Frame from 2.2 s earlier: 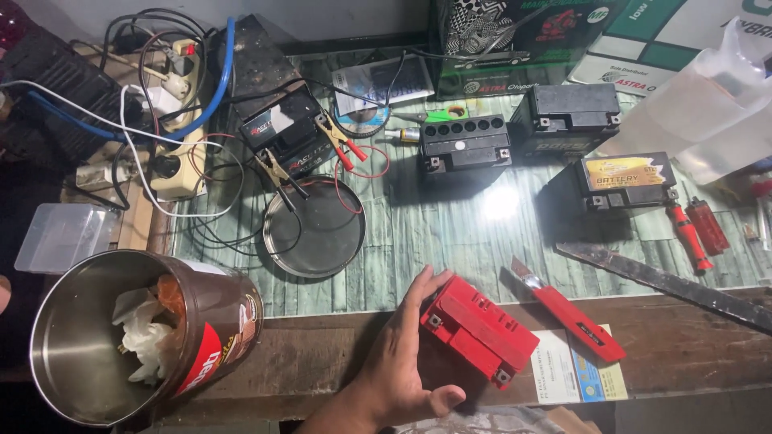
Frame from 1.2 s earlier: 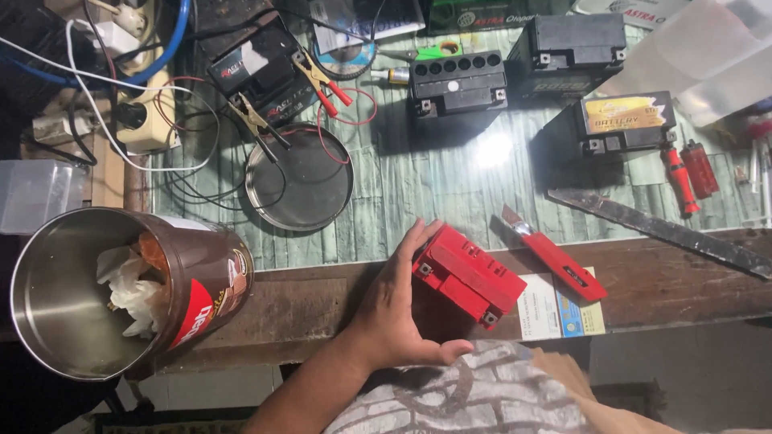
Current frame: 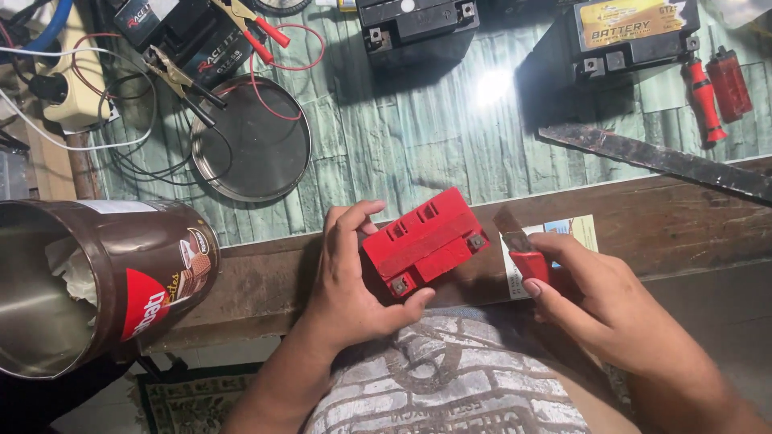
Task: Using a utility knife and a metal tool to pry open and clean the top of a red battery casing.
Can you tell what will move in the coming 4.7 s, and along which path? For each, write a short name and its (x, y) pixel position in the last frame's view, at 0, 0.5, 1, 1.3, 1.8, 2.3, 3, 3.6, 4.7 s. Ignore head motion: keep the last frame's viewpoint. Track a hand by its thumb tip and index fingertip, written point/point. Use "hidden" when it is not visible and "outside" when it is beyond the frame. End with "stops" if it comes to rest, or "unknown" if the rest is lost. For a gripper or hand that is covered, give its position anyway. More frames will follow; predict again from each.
red battery: (423, 242) (427, 256) (434, 260) (434, 260) (437, 261) (438, 262) (437, 259) (436, 260) (405, 250)
red utility knife: (536, 275) (520, 271) (515, 284) (519, 299) (506, 303) (504, 300) (502, 302) (498, 303) (540, 206)
left hand: (431, 294)/(381, 208) (441, 316)/(404, 207) (460, 316)/(413, 210) (457, 311)/(413, 208) (466, 314)/(411, 208) (460, 302)/(410, 210) (463, 303)/(408, 211) (461, 303)/(408, 210) (386, 290)/(386, 223)
right hand: (533, 288)/(523, 257) (514, 296)/(499, 229) (502, 294)/(505, 285) (494, 279)/(512, 302) (490, 295)/(477, 306) (480, 291)/(471, 290) (477, 296)/(474, 287) (474, 292)/(473, 298) (528, 229)/(540, 197)

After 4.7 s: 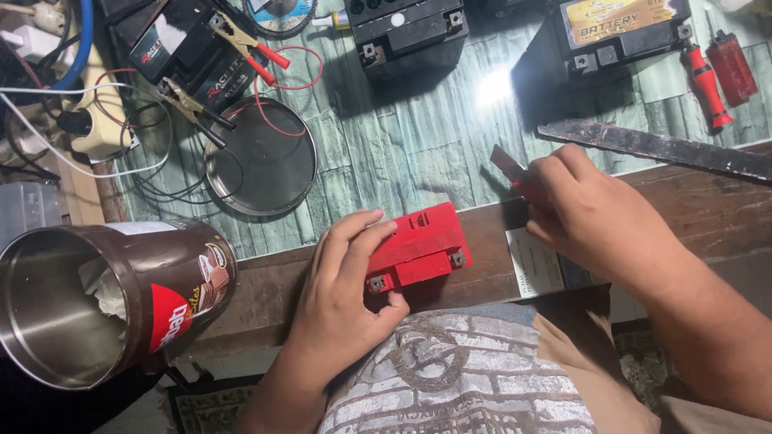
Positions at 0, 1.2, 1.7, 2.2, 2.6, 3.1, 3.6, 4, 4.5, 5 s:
red battery: (410, 250) (408, 246) (404, 247) (412, 243) (410, 243) (406, 251) (403, 266) (429, 262) (428, 242) (420, 245)
red utility knife: (545, 199) (528, 190) stops
long flat metal blade: (663, 148) (663, 148) (663, 148) (663, 148) (663, 148) (679, 157) (676, 190) (520, 294) (524, 279) (530, 273)
left hand: (394, 289)/(390, 224) (381, 254)/(387, 263) (367, 269)/(380, 290) (423, 257)/(397, 247) (441, 250)/(400, 244) (396, 296)/(378, 204) (411, 338)/(392, 202) (455, 314)/(382, 209) (476, 288)/(370, 201) (397, 222)/(408, 187)
right hand: (535, 223)/(545, 190) (486, 255)/(477, 274) (467, 224)/(469, 261) (454, 238)/(452, 235) (496, 221)/(484, 187) (655, 162)/(649, 129) (654, 186)/(659, 168) (490, 247)/(508, 276) (487, 256)/(514, 296) (485, 260)/(521, 273)

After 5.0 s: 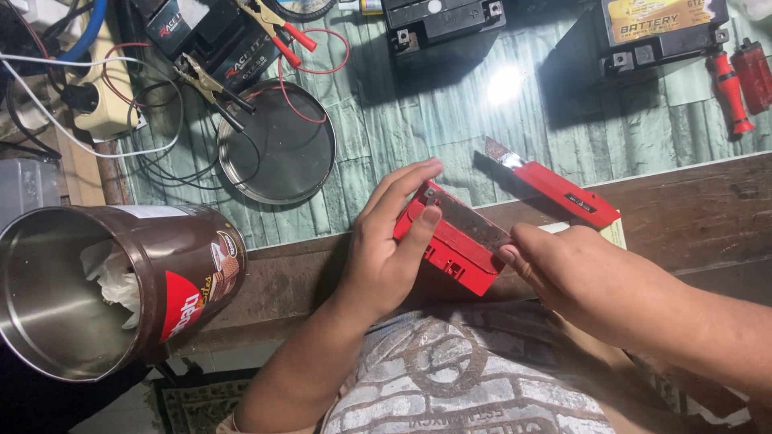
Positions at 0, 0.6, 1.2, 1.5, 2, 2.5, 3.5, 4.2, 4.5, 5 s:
red battery: (452, 239) (450, 243) (453, 247) (453, 249) (448, 250) (448, 249) (439, 252) (454, 255) stops
long flat metal blade: (552, 272) (551, 267) (556, 272) (554, 276) (547, 276) (547, 280) (559, 301) (563, 286) stops
left hand: (432, 214)/(439, 179) (416, 209)/(430, 211) (427, 205)/(443, 186) (428, 206)/(443, 195) (430, 201)/(447, 194) (430, 200)/(448, 191) (421, 289)/(398, 222) (450, 292)/(418, 233) (450, 289)/(417, 235) (452, 290)/(412, 228)
right hand: (506, 257)/(542, 272) (560, 298)/(550, 264) (524, 262)/(550, 297) (505, 250)/(542, 298) (502, 247)/(541, 299) (500, 245)/(544, 300) (518, 254)/(525, 297) (524, 245)/(546, 295) (520, 245)/(536, 292) (527, 241)/(521, 281)

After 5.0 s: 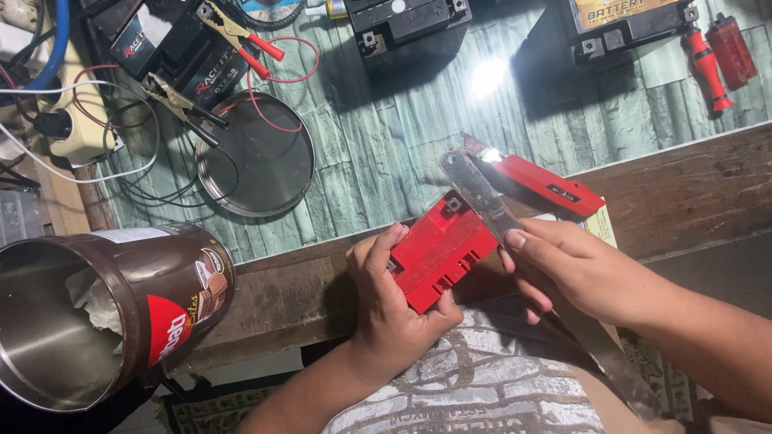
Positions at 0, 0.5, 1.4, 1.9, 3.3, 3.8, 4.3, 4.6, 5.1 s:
red battery: (439, 251) (440, 249) (445, 251) (444, 244) (458, 254) stops
long flat metal blade: (550, 282) (558, 260) (555, 283) (631, 258) (609, 252) (607, 243) stops
left hand: (441, 288)/(394, 230) (441, 288)/(396, 224) (462, 284)/(412, 233) (462, 280)/(402, 220) (485, 317)/(425, 198) stops
right hand: (513, 234)/(509, 274) (522, 227)/(536, 264) (509, 233)/(529, 273) (624, 231)/(595, 238) (536, 247)/(562, 248) (503, 224)/(550, 257) (504, 224)/(535, 253) (503, 225)/(531, 252) (501, 223)/(526, 250)

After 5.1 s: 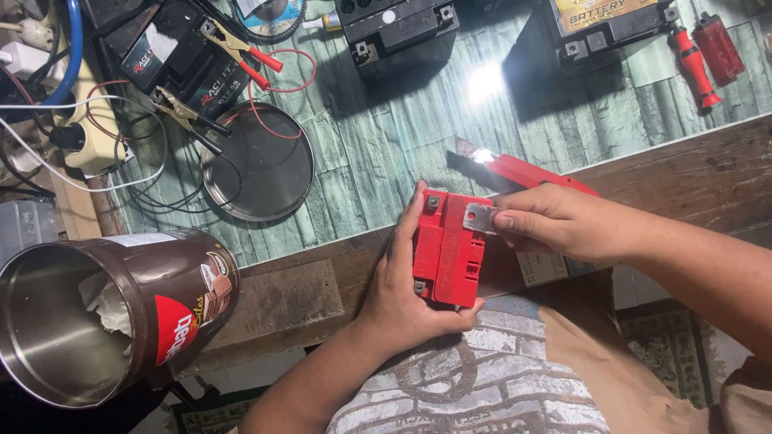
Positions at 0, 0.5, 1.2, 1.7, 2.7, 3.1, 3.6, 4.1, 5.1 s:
red battery: (450, 247) (451, 249) (424, 251) (396, 232) (394, 217) stops
long flat metal blade: (598, 239) (600, 209) (599, 203) (571, 207) (530, 209) (531, 215) (531, 214) (537, 221) (537, 224)
left hand: (481, 308)/(418, 190) (478, 310)/(420, 190) (405, 305)/(392, 222) (345, 237)/(317, 210) (437, 271)/(349, 186) stops
right hand: (496, 219)/(522, 245) (503, 207)/(539, 239) (513, 214)/(557, 233) (492, 222)/(530, 213) (438, 214)/(470, 231) (442, 214)/(472, 229) (439, 214)/(468, 232) (445, 235)/(483, 248) (444, 233)/(484, 238)

